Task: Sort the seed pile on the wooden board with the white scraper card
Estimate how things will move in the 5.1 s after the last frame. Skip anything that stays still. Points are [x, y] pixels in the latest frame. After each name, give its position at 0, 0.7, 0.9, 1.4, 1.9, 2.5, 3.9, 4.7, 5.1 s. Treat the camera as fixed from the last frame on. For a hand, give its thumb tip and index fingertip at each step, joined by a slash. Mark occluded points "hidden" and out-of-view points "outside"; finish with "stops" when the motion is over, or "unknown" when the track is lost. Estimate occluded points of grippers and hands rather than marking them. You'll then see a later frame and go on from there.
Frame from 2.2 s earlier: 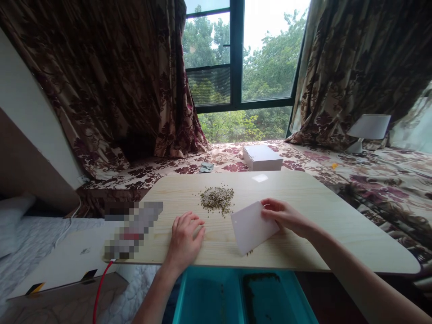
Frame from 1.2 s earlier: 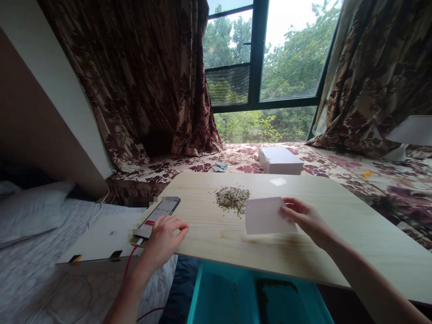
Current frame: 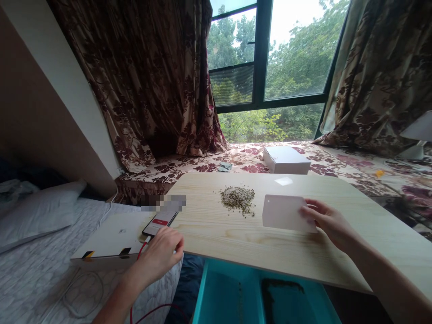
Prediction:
white scraper card: [288, 212] [276, 203] [276, 205] [274, 206] [271, 210] [286, 217] [268, 207] [252, 206] [244, 210]
left hand: [180, 246]/[181, 253] [225, 259]/[233, 263] [217, 227]/[221, 218] [216, 226]/[219, 220] [215, 227]/[218, 215] [215, 226]/[213, 206] [215, 227]/[215, 210] [213, 222]/[214, 210] [212, 222]/[215, 211]
right hand: [299, 206]/[300, 202] [287, 197]/[289, 194] [288, 198]/[289, 195] [286, 200]/[287, 196] [280, 202]/[279, 198] [297, 206]/[295, 203] [280, 200]/[281, 197] [262, 198]/[263, 194] [254, 200]/[254, 196]

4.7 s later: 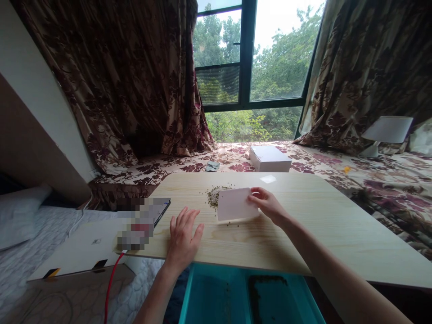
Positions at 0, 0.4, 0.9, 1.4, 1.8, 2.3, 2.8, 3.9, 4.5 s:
white scraper card: [238, 204] [231, 209] [251, 248] [263, 201] [257, 200] [260, 202] [260, 204] [259, 206] [255, 207]
left hand: [199, 224]/[200, 211] [198, 223]/[201, 212] [199, 224]/[201, 212] [201, 226]/[202, 215] [202, 228]/[206, 224] stops
right hand: [248, 196]/[249, 193] [239, 199]/[240, 195] [257, 224]/[253, 220] [275, 194]/[277, 192] [270, 196]/[271, 192] [272, 197]/[273, 194] [272, 199]/[272, 195] [271, 199]/[271, 196] [267, 200]/[268, 197]

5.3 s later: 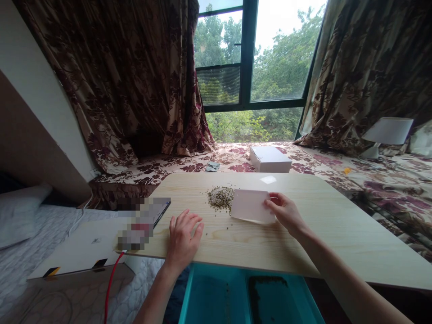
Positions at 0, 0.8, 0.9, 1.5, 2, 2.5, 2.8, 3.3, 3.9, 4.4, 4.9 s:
white scraper card: [252, 206] [217, 204] [216, 219] [236, 229] [242, 205] [219, 207] [222, 216] [251, 250] [274, 228] [267, 204] [260, 215]
left hand: [201, 224]/[203, 220] [173, 215]/[185, 212] [171, 215]/[184, 212] [179, 214]/[188, 214] [183, 215]/[190, 215] [181, 214]/[189, 215] [181, 215]/[189, 215] [183, 215]/[190, 216] [185, 214]/[191, 214] stops
right hand: [265, 200]/[266, 197] [230, 202]/[233, 200] [228, 213]/[231, 213] [249, 226]/[256, 228] [256, 199]/[258, 197] [227, 197]/[227, 193] [230, 204]/[229, 199] [257, 224]/[252, 222] [286, 214]/[283, 212] [279, 200]/[280, 198] [273, 209]/[274, 206]

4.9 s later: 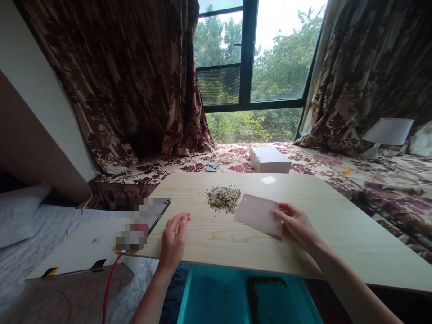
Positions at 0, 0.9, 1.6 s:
white scraper card: [259, 215] [239, 240] [260, 206]
left hand: [186, 216]/[190, 215] [186, 215]/[191, 214] [196, 222]/[198, 220]
right hand: [272, 209]/[273, 206] [253, 231]/[253, 229] [272, 200]/[273, 198]

